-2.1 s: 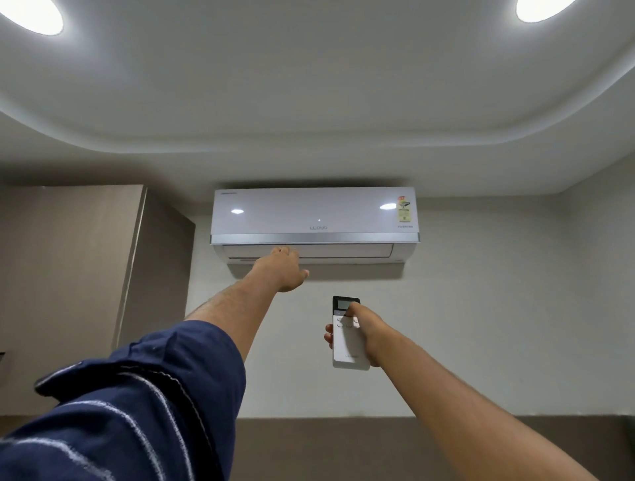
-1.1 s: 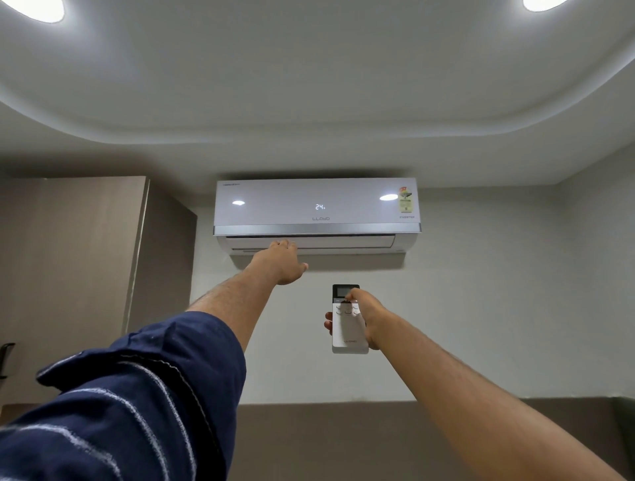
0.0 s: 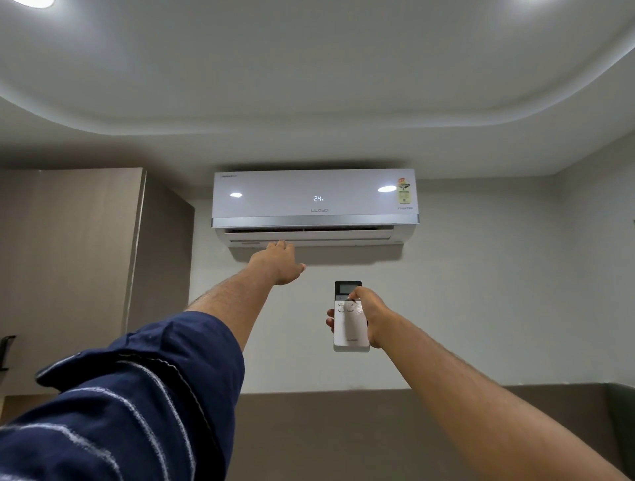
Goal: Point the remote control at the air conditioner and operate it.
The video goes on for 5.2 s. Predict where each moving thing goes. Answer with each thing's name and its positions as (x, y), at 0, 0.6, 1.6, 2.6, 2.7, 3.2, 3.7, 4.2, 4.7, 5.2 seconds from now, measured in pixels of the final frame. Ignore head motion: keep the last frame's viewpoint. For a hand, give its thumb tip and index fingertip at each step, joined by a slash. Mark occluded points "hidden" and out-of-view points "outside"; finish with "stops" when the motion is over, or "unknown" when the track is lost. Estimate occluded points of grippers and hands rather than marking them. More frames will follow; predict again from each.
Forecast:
white remote control with black display: (350, 315) (348, 317) (347, 313) (344, 308) (344, 307) (344, 309) (345, 305) stops
right hand: (348, 304)/(337, 308) (346, 311)/(336, 312) (344, 311)/(337, 307) (341, 305)/(333, 301) (341, 305)/(333, 301) (342, 305)/(334, 301) (342, 301)/(335, 297) stops

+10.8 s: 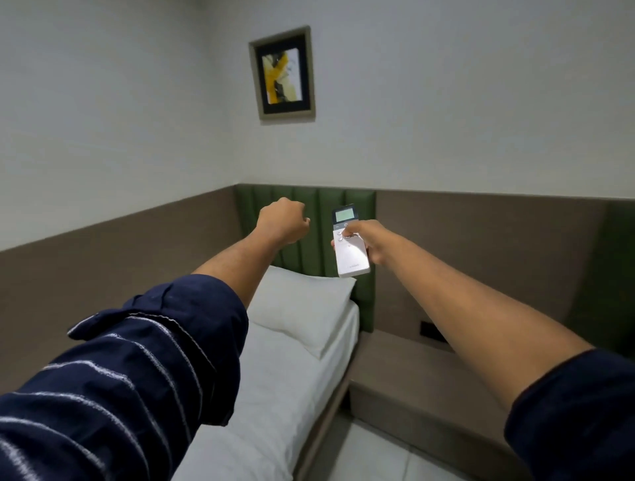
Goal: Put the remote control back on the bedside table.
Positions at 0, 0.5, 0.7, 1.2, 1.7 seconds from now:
white remote control with black display: (349, 241) (426, 270) (434, 285) (436, 323) (427, 370)
left hand: (307, 220)/(298, 222) (393, 252)/(382, 249) (407, 265)/(397, 260) (424, 299)/(419, 289) (417, 345)/(413, 333)
right hand: (347, 240)/(345, 236) (425, 269)/(424, 266) (433, 285)/(432, 282) (435, 323)/(434, 320) (426, 368)/(430, 368)

